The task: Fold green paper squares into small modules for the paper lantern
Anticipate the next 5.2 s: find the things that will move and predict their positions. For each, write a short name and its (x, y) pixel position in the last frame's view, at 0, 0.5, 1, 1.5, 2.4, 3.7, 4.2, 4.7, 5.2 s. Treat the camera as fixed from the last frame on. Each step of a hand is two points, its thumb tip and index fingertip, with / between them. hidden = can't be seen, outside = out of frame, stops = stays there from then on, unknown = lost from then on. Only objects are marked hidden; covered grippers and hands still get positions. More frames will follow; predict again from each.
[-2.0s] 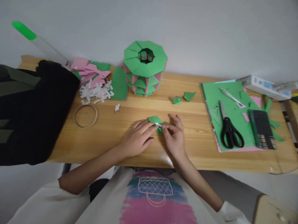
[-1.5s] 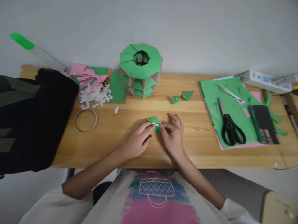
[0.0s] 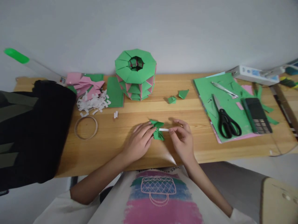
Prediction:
folded green paper module: (157, 130) (167, 136) (180, 142) (180, 142) (180, 142) (180, 142) (174, 139) stops
white strip of double-sided tape: (164, 130) (176, 120) (182, 137) (186, 151) (184, 150) hidden (184, 120) (181, 126) (174, 124)
left hand: (151, 136)/(158, 130) (160, 145)/(165, 140) (160, 142)/(164, 140) (178, 147)/(181, 143) (176, 150)/(179, 151) (179, 166)/(179, 152) (173, 152)/(170, 138) (178, 159)/(167, 139) (170, 157)/(168, 143)
right hand: (170, 129)/(168, 132) (174, 138)/(176, 124) (188, 145)/(185, 141) (192, 155)/(187, 154) (192, 150)/(187, 140) (184, 138)/(195, 123) (182, 140)/(187, 126) (182, 143)/(186, 131) (178, 141)/(177, 129)

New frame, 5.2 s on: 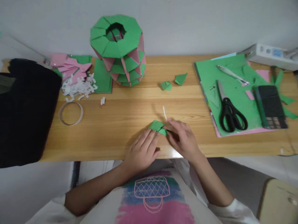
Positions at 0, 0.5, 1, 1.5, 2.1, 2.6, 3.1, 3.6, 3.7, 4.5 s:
white strip of double-sided tape: (165, 113) (163, 113) (165, 116) (163, 123) (161, 129) (160, 128) (160, 128) (161, 128) (161, 129) hidden
right hand: (169, 132)/(167, 118) (169, 131)/(163, 119) (172, 133)/(168, 123) (173, 137)/(171, 128) (166, 126)/(166, 129) stops

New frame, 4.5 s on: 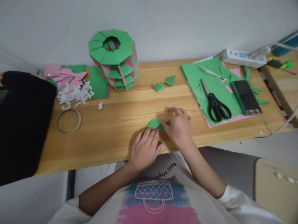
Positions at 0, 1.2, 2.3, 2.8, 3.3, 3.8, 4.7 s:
folded green paper module: (157, 125) (157, 126) (158, 126) (163, 81) hidden (145, 25) (157, 28)
white strip of double-sided tape: hidden (157, 126) (155, 126) (170, 80) hidden (133, 26) (154, 42)
left hand: (161, 142)/(159, 131) (161, 145)/(157, 134) (147, 126)/(152, 122) (148, 86)/(158, 77) unknown
right hand: (163, 123)/(163, 125) (162, 123)/(166, 124) (166, 125)/(162, 126) (184, 95)/(178, 86) unknown

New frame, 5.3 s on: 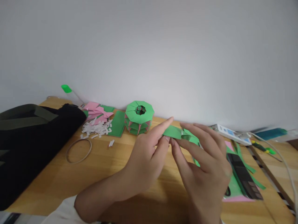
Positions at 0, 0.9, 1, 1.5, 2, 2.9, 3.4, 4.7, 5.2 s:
folded green paper module: (175, 133) (176, 133) (176, 134) (176, 134) (175, 136) (175, 133) (140, 155) (147, 136) (170, 131)
white strip of double-sided tape: hidden hidden hidden hidden (169, 140) hidden hidden (143, 137) hidden
left hand: (166, 135)/(173, 117) (165, 136)/(174, 115) (165, 137)/(174, 116) (165, 138)/(174, 116) (162, 136)/(171, 113) (163, 137)/(171, 113) (130, 152)/(138, 138) (125, 128)/(137, 113) (157, 130)/(162, 115)
right hand: (176, 138)/(174, 142) (175, 140)/(174, 141) (175, 139)/(174, 142) (175, 141)/(174, 144) (186, 141)/(185, 140) (178, 141)/(175, 141) (195, 124)/(194, 126) (156, 142)/(163, 117) (173, 137)/(184, 115)

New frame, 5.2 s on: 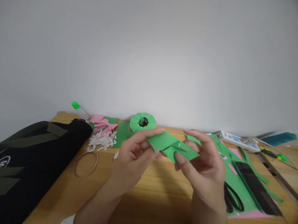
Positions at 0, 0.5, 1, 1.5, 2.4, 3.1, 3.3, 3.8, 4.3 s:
folded green paper module: (172, 147) (167, 150) (164, 152) (166, 146) (164, 146) (166, 157) (165, 160) (165, 156) (165, 155)
left hand: (161, 146)/(164, 132) (152, 138)/(157, 123) (161, 145)/(162, 132) (165, 148)/(161, 133) (160, 146)/(163, 141) (154, 145)/(166, 148) (164, 150)/(163, 159) (163, 149)/(159, 160) (168, 156)/(162, 167)
right hand: (176, 152)/(184, 132) (172, 158)/(181, 136) (172, 151)/(177, 132) (176, 146)/(184, 131) (169, 150)/(168, 141) (177, 149)/(174, 151) (175, 150)/(171, 149) (170, 144)/(170, 154) (167, 144)/(170, 154)

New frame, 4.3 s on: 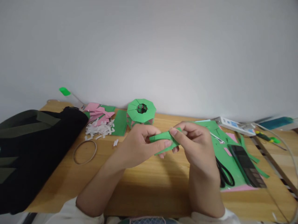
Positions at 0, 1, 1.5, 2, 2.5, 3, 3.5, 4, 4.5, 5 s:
folded green paper module: (166, 140) (165, 137) (165, 140) (168, 152) (161, 138) (161, 131) (161, 125) (161, 129) (168, 133) (169, 128)
left hand: (170, 142)/(163, 152) (163, 133)/(163, 136) (162, 126)/(156, 117) (167, 138)/(164, 128) (163, 134)/(163, 126) (165, 130)/(163, 120) (166, 128)/(159, 114) (162, 132)/(165, 123) (164, 126)/(162, 125) (165, 130)/(164, 121)
right hand: (168, 129)/(172, 139) (168, 130)/(166, 132) (174, 151)/(166, 140) (170, 163)/(166, 151) (164, 148)/(168, 134) (166, 141)/(167, 127) (170, 130)/(168, 134) (165, 132)/(164, 130) (172, 136)/(166, 134) (167, 137)/(172, 119)

